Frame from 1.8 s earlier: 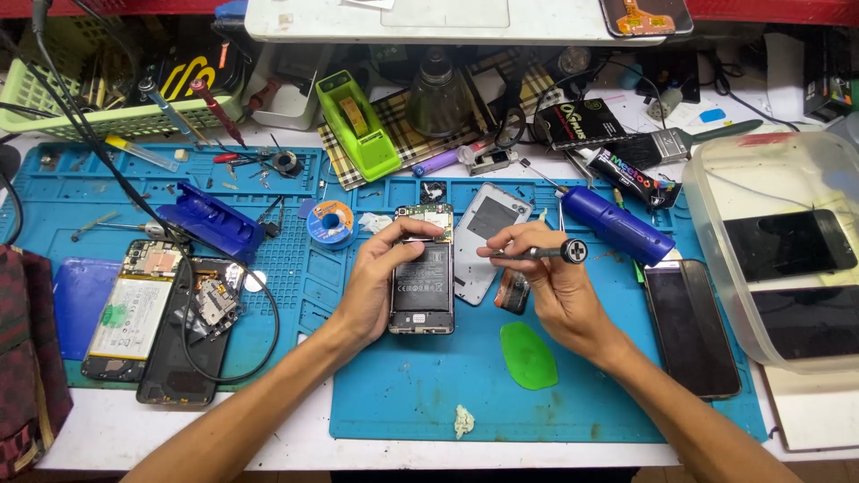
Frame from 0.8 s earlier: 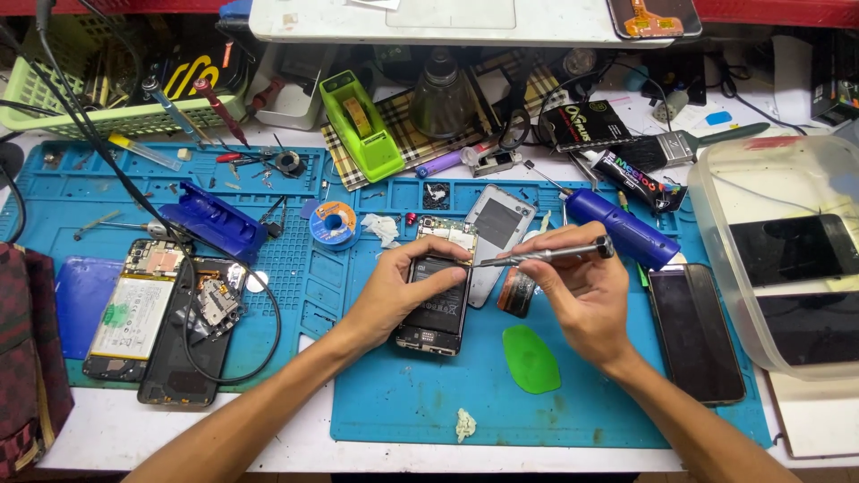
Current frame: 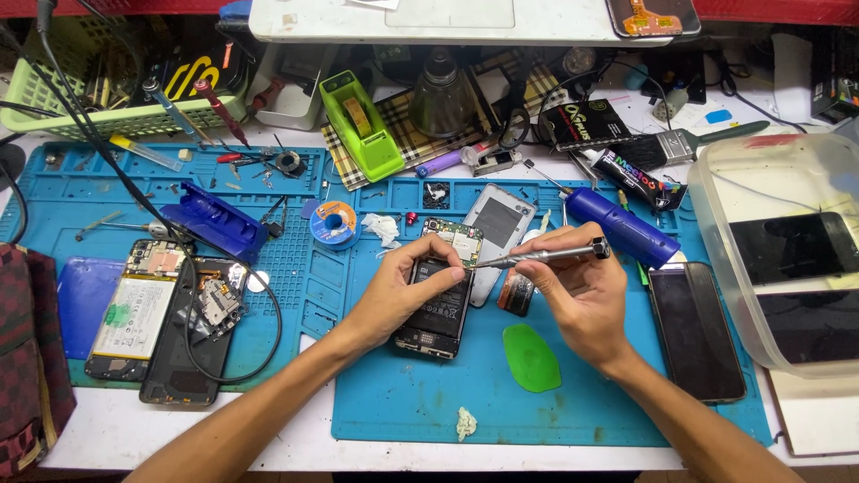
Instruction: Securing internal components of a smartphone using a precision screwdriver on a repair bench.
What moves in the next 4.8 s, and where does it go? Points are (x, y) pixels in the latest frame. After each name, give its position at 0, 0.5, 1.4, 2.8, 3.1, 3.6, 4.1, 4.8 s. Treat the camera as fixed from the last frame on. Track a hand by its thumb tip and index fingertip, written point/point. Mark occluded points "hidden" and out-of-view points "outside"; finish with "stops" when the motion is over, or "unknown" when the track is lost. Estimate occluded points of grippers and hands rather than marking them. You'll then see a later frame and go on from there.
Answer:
opened smartphone with black battery: (438, 290) (437, 290) (438, 290) (449, 303) (453, 317) (454, 315) (451, 305) (452, 303)
left hand: (466, 273)/(465, 266) (462, 268)/(465, 264) (465, 268)/(470, 265) (470, 296)/(470, 234) (474, 306)/(484, 252) (476, 304)/(481, 248) (470, 295)/(462, 239) (467, 292)/(460, 237)
right hand: (524, 260)/(541, 250) (524, 260)/(539, 249) (532, 258)/(536, 244) (520, 281)/(578, 265) (523, 280)/(581, 274) (524, 283)/(588, 277) (524, 285)/(596, 278) (517, 284)/(572, 272)

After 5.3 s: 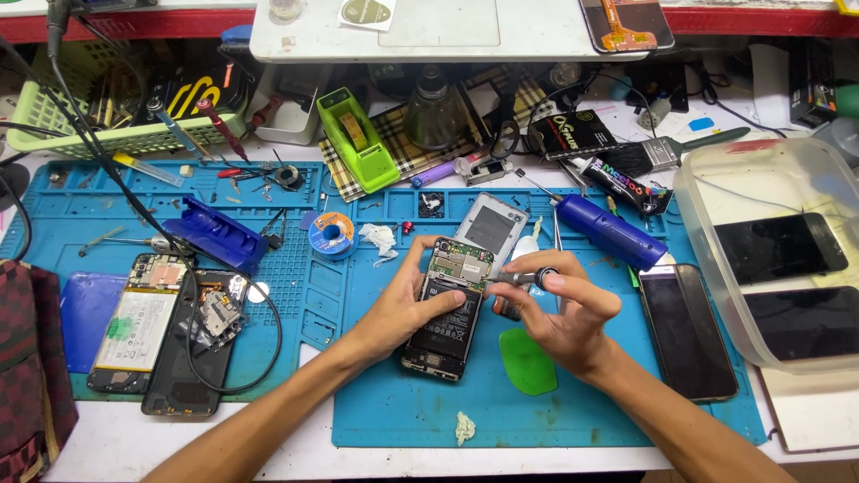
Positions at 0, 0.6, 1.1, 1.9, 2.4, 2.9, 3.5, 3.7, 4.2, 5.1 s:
opened smartphone with black battery: (447, 309) (446, 309) (447, 307) (415, 273) (417, 278) (438, 301) (437, 299) (436, 299) (439, 303) (443, 306)
silver precision screwdriver: (518, 279) (517, 275) (513, 271) (511, 251) (508, 258) (528, 246) (529, 251) (532, 251) (527, 262) (533, 266)
left hand: (463, 296)/(455, 246) (461, 294)/(454, 244) (461, 292)/(456, 242) (426, 256)/(436, 233) (433, 263)/(449, 257) (470, 300)/(475, 284) (470, 294)/(468, 282) stops
right hand: (497, 292)/(549, 276) (518, 281)/(547, 271) (511, 277)/(537, 267) (523, 250)/(553, 221) (518, 256)/(545, 222) (556, 223)/(594, 205) (553, 228)/(591, 211) (552, 233)/(600, 213) (545, 258)/(592, 242) (547, 261)/(602, 250)

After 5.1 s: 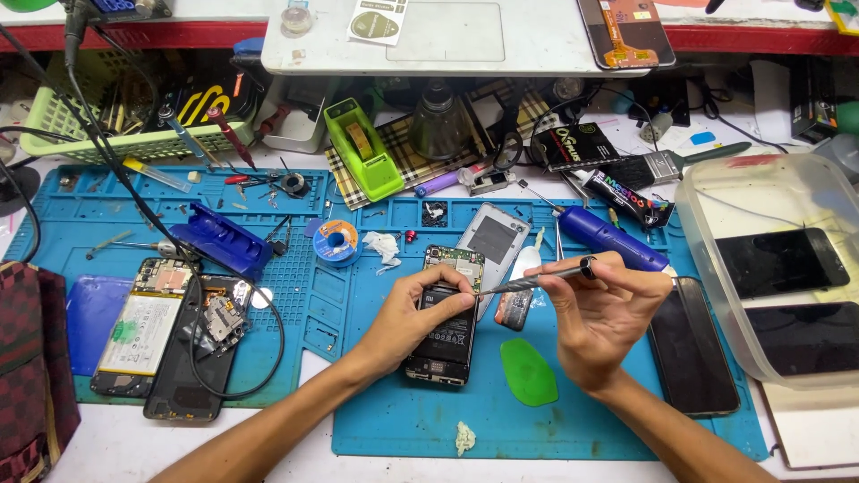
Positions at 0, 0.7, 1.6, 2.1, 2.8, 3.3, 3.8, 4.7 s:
opened smartphone with black battery: (446, 317) (452, 328) (452, 330) (450, 330) (448, 325) (405, 271) (404, 273) (408, 278)
silver precision screwdriver: (536, 279) (522, 301) (515, 303) (514, 291) (514, 292) (530, 264) (489, 310) (549, 241)
left hand: (476, 303)/(475, 295) (474, 318)/(478, 252) (457, 292)/(477, 252) (460, 291)/(476, 260) (458, 287)/(476, 244) (391, 242)/(387, 198) (391, 244)/(388, 199) (388, 250)/(388, 205)
right hand: (550, 274)/(604, 265) (524, 308)/(553, 303) (499, 317)/(545, 302) (533, 299)/(555, 294) (509, 312)/(553, 293) (534, 272)/(524, 247) (499, 314)/(468, 296) (548, 249)/(534, 239)

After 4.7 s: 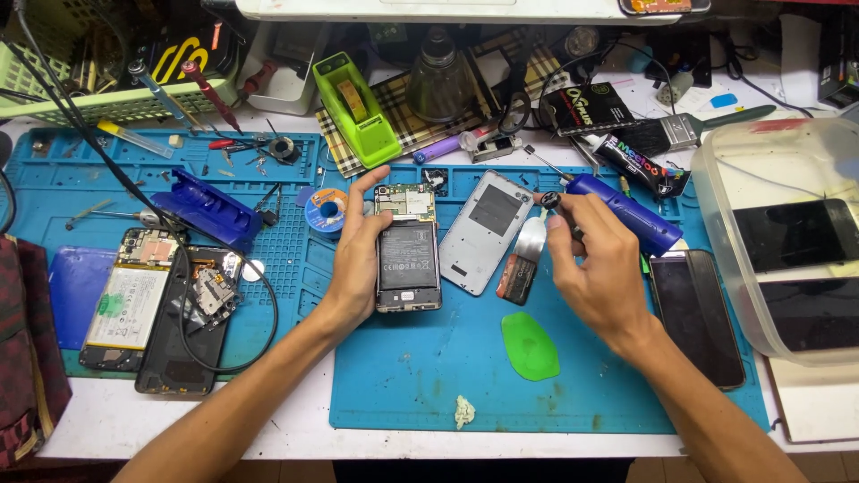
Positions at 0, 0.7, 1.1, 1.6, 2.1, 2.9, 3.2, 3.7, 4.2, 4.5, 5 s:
opened smartphone with black battery: (407, 248) (405, 250) (406, 252) (406, 252) (394, 241) (399, 246) (402, 249) (405, 253) (419, 262) stops
silver precision screwdriver: (558, 209) (515, 250) (533, 241) (485, 285) (498, 278) (504, 244) (518, 220) (518, 217) (521, 225) (524, 226) (523, 231)
silver phone back cover: (485, 232) (485, 232) (485, 232) (485, 232) (503, 226) stops
left hand: (384, 218)/(384, 169) (394, 215)/(421, 198) (401, 217)/(428, 210) (404, 221)/(431, 213) (385, 210)/(408, 200) (396, 216)/(419, 204) (398, 219)/(420, 207) (415, 223)/(432, 210) (456, 246)/(456, 233) (453, 245)/(450, 235) (459, 253)/(455, 244)
right hand: (557, 217)/(542, 206) (511, 256)/(522, 239) (528, 252)/(536, 238) (493, 295)/(484, 286) (502, 283)/(498, 276) (517, 249)/(497, 238) (515, 225)/(519, 220) (515, 221)/(523, 212) (527, 222)/(538, 215) (535, 223)/(545, 214) (526, 230)/(531, 219)

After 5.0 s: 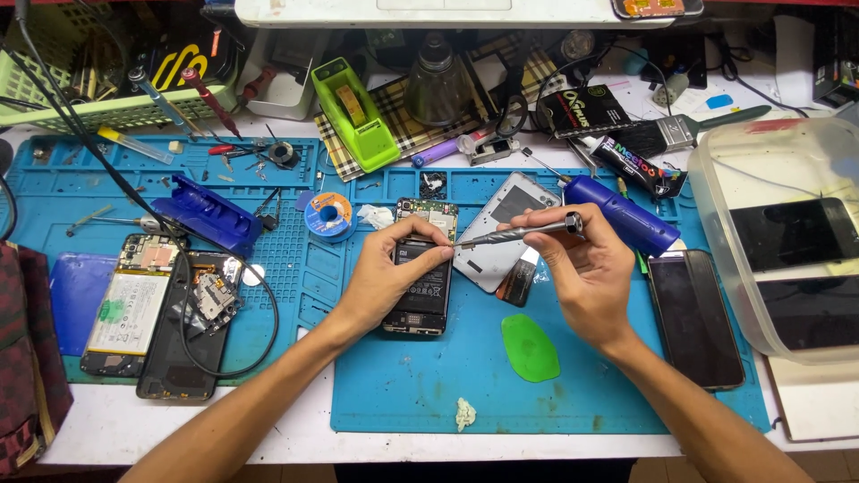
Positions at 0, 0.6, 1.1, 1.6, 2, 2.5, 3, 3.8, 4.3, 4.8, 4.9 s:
opened smartphone with black battery: (420, 268) (427, 278) (433, 286) (434, 285) (451, 310) (451, 310) (452, 312) (449, 304) stops
silver precision screwdriver: (521, 233) (523, 246) (527, 253) (520, 267) (524, 272) (508, 282) (493, 290) (531, 255) (537, 256) (537, 250) (538, 248)
left hand: (457, 256)/(453, 247) (460, 261)/(460, 252) (468, 273)/(466, 263) (469, 274)/(465, 263) (479, 293)/(487, 221) (479, 294)/(486, 216) (478, 296)/(483, 218) (475, 272)/(478, 268) (478, 276)/(478, 275) stops
right hand: (523, 232)/(528, 222) (525, 246)/(534, 237) (525, 254)/(534, 243) (509, 273)/(528, 259) (526, 279)/(568, 270) (502, 288)/(537, 275) (481, 300)/(523, 295) (538, 256)/(590, 241) (548, 256)/(600, 244) (553, 249)/(603, 231) (552, 245)/(603, 229)

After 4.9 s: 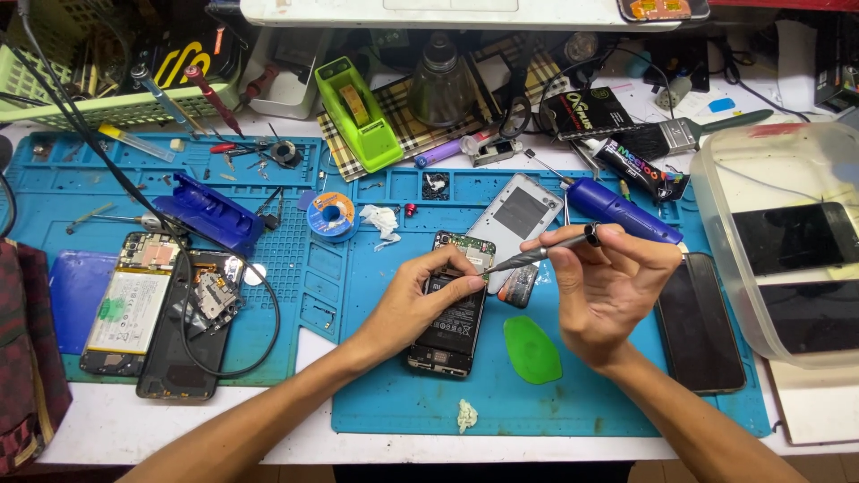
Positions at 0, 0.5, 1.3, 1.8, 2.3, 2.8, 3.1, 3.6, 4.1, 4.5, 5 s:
left hand: (480, 277)/(481, 281) (482, 279)/(481, 282) (483, 280)/(482, 283) (484, 283)/(482, 286) (485, 285)/(483, 288) (484, 284)/(483, 288) (484, 284)/(482, 289) (484, 284)/(483, 288) (491, 295)/(489, 274) (484, 284)/(486, 283) (483, 280)/(487, 282)
right hand: (557, 248)/(608, 233) (561, 243)/(610, 229) (553, 251)/(600, 236) (550, 252)/(597, 237) (550, 253)/(595, 234) (549, 250)/(593, 232) (548, 250)/(593, 231) (542, 254)/(590, 231) (543, 253)/(595, 231) (562, 247)/(617, 234) (555, 249)/(608, 237)

